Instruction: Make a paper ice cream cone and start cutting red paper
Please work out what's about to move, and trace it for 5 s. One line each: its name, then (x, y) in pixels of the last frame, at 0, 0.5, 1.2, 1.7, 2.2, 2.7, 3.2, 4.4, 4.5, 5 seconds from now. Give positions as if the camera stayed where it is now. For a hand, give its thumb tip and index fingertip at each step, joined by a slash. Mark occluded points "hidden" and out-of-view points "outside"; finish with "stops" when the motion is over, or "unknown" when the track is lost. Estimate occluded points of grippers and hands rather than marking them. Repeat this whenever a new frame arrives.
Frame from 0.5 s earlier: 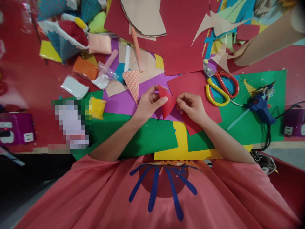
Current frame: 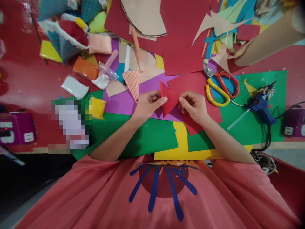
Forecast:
small red paper triangle: (168, 99) (169, 98) (170, 99) (168, 101) (167, 102) (167, 102) (167, 103) (165, 106) (165, 106) (171, 96)
left hand: (169, 97)/(165, 99) (170, 96)/(159, 101) (167, 93)/(160, 99) (165, 91)/(157, 98) (164, 90)/(158, 97) (163, 91)/(157, 97) (161, 88)/(157, 94) (157, 85)/(153, 94) (156, 85)/(152, 94) (171, 95)/(160, 106)
right hand: (177, 97)/(180, 103) (178, 97)/(180, 103) (179, 97)/(181, 103) (176, 99)/(180, 104) (176, 99)/(180, 105) (178, 101)/(180, 105) (177, 102)/(180, 106) (175, 105)/(178, 109) (175, 105)/(178, 108) (181, 94)/(183, 100)

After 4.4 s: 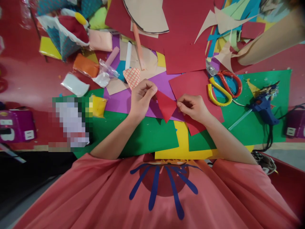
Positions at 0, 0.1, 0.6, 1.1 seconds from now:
small red paper triangle: (166, 106) (166, 106) (172, 95) (173, 95)
left hand: (158, 84)/(154, 93) (157, 84)/(154, 93) (173, 94)/(161, 106) (175, 97)/(164, 107)
right hand: (176, 104)/(180, 108) (176, 104)/(180, 108) (183, 93)/(185, 100) (181, 93)/(186, 100)

